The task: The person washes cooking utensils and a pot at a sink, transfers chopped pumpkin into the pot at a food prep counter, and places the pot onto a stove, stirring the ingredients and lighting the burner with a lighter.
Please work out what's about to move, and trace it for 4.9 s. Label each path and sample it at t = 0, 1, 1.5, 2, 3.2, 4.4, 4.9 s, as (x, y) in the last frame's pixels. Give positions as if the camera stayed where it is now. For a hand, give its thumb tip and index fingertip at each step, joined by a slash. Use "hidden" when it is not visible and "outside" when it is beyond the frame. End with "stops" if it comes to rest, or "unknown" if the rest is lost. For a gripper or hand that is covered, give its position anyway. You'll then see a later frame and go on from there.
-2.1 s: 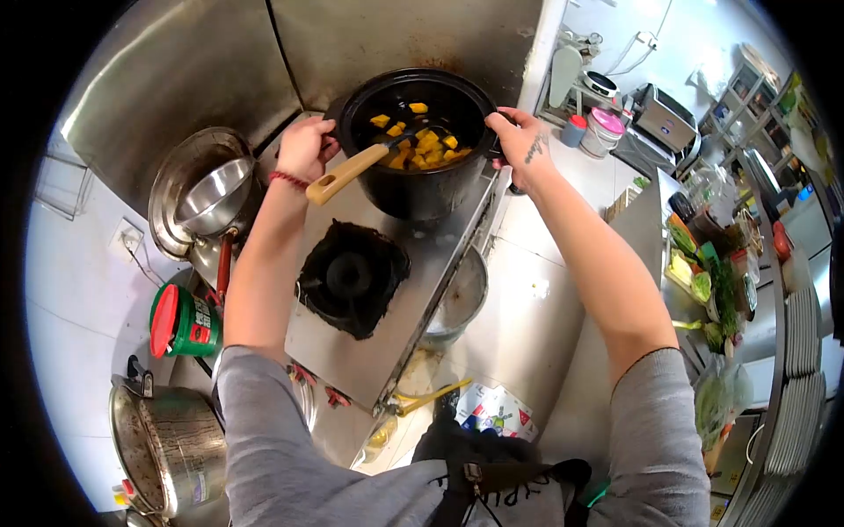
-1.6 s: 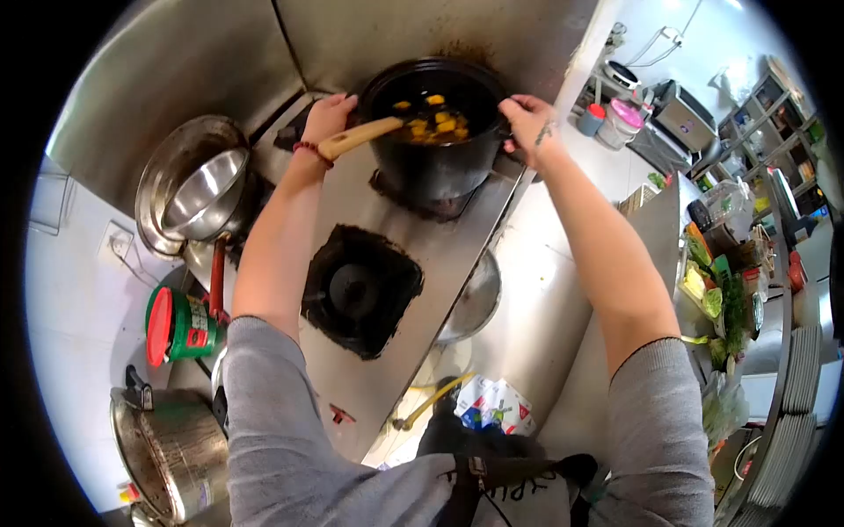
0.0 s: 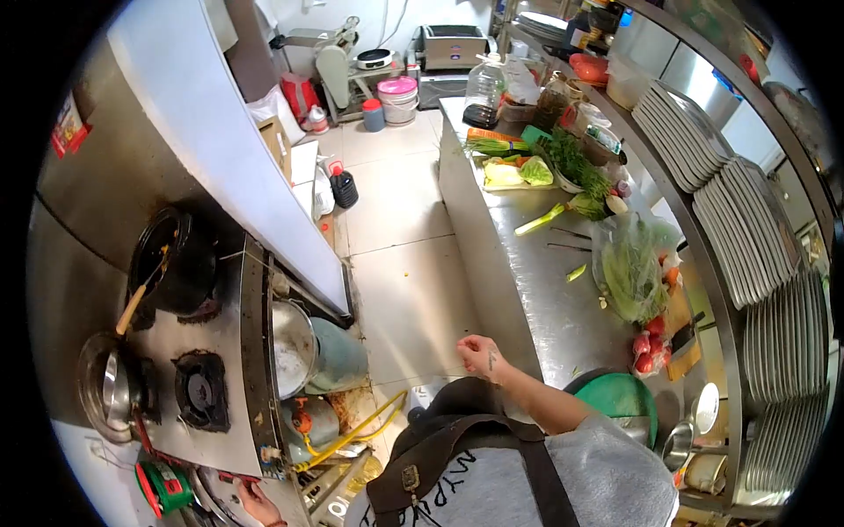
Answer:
right hand: (459, 348)/(459, 349) (419, 373)/(420, 371) unknown

